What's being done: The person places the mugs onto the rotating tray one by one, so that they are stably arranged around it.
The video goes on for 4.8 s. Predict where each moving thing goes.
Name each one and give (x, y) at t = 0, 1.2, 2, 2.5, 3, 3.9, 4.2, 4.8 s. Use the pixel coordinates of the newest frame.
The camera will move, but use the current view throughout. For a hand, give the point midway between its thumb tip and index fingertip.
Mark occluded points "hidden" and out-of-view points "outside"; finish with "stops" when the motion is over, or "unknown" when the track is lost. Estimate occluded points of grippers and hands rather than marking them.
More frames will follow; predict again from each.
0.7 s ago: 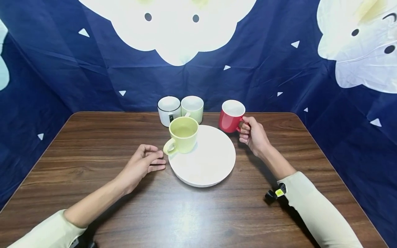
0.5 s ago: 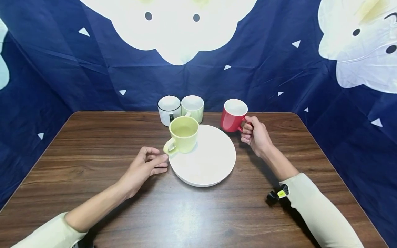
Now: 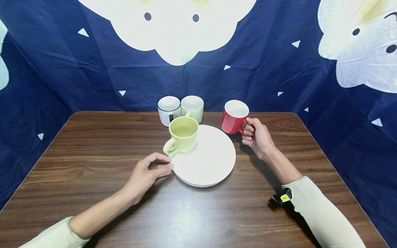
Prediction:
red mug: (235, 117) (229, 125) (227, 133) (226, 138) (224, 142) (214, 153) (210, 154) (207, 157)
yellow-green mug: (184, 134) (187, 132) (189, 131) (191, 130) (192, 129) (197, 128) (198, 127) (202, 126)
left hand: (166, 165) (169, 161) (168, 156) (168, 154) (167, 152) (168, 146) (168, 144) (169, 140)
right hand: (246, 125) (243, 134) (242, 143) (242, 147) (239, 150) (232, 160) (229, 162) (225, 164)

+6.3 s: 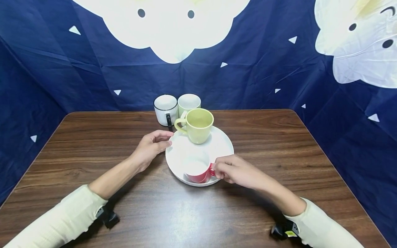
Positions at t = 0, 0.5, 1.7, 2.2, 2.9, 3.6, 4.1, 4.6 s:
red mug: (197, 165) (200, 166) (200, 166) (200, 166) (203, 166) (206, 165) (208, 165) (210, 165)
yellow-green mug: (200, 125) (200, 125) (200, 125) (200, 125) (197, 126) (194, 127) (193, 127) (191, 128)
left hand: (167, 139) (167, 139) (162, 128) (162, 121) (165, 117) (158, 118) (146, 121) (146, 122)
right hand: (213, 173) (214, 169) (226, 153) (225, 153) (225, 151) (224, 147) (224, 145) (223, 144)

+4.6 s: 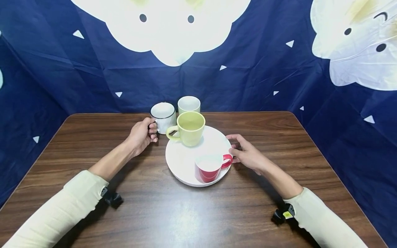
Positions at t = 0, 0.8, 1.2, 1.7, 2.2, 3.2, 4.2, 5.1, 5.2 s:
red mug: (209, 165) (211, 165) (211, 164) (213, 163) (215, 162) (216, 161) (217, 160) stops
white mug with black rim: (164, 118) (157, 121) (154, 122) (149, 128) (146, 133) (141, 147) (150, 158) (165, 158) (167, 158)
yellow-green mug: (190, 129) (189, 129) (188, 130) (187, 130) (186, 131) (185, 131) (183, 133) stops
left hand: (146, 123) (140, 126) (136, 129) (129, 135) (124, 141) (113, 159) (116, 173) (132, 173) (135, 174)
right hand: (222, 145) (222, 142) (221, 141) (220, 140) (220, 138) (218, 136) (216, 134) (213, 133) (213, 132)

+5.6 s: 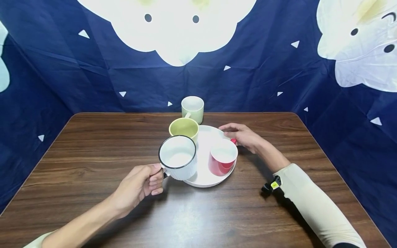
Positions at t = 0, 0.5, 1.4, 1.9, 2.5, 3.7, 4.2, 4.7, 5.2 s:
red mug: (223, 158) (223, 158) (223, 158) (223, 158) (223, 157) (226, 151) stops
white mug with black rim: (178, 157) (185, 156) (191, 157) (192, 156) (194, 159) (201, 162) stops
yellow-green mug: (184, 131) (184, 131) (184, 131) (184, 131) (183, 133) (181, 140) stops
left hand: (150, 175) (159, 172) (167, 172) (168, 171) (170, 173) (182, 179) (184, 180) (187, 178) (184, 177)
right hand: (217, 132) (224, 137) (229, 149) (230, 154) (230, 153) (229, 146) stops

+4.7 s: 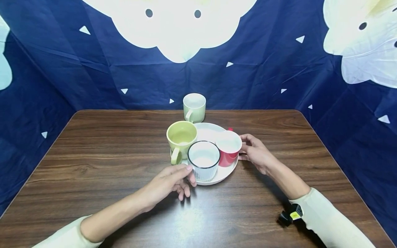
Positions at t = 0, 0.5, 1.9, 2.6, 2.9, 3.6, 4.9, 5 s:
red mug: (228, 148) (228, 148) (228, 148) (228, 145) (227, 143) (227, 139) (223, 132) (223, 132)
white mug with black rim: (203, 161) (203, 161) (203, 160) (207, 161) (208, 160) (212, 160) (218, 159) (218, 158)
yellow-green mug: (182, 138) (182, 138) (182, 139) (182, 142) (182, 143) (182, 147) (186, 153) (186, 153)
left hand: (188, 177) (185, 175) (164, 155) (160, 149) (160, 147) (152, 139) (160, 124) (161, 124)
right hand: (231, 143) (232, 144) (233, 156) (234, 151) (233, 149) (232, 146) (229, 139) (229, 138)

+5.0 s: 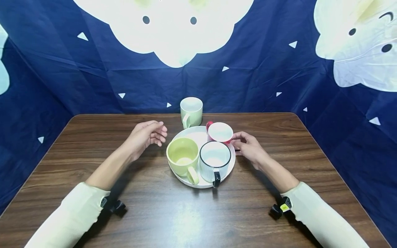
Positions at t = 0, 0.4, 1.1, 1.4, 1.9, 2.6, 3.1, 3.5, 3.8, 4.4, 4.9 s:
red mug: (220, 135) (220, 135) (220, 135) (220, 135) (220, 134) (217, 133) (215, 132) (213, 131) (212, 130) (210, 130) (208, 129)
white mug with black rim: (215, 161) (215, 161) (215, 161) (215, 161) (216, 161) (218, 159) (219, 157) (221, 156) (221, 154) (222, 151) (222, 150)
yellow-green mug: (183, 156) (183, 156) (183, 156) (183, 156) (184, 157) (187, 160) (189, 162) (192, 163) (194, 163) (197, 164) (199, 165)
left hand: (159, 127) (165, 126) (165, 125) (166, 124) (167, 123) (166, 119) (170, 118) (173, 117) (176, 117) (180, 119) (181, 119)
right hand: (226, 141) (227, 141) (228, 151) (228, 154) (228, 155) (227, 151) (227, 149) (226, 146) (225, 145) (226, 143) (224, 141)

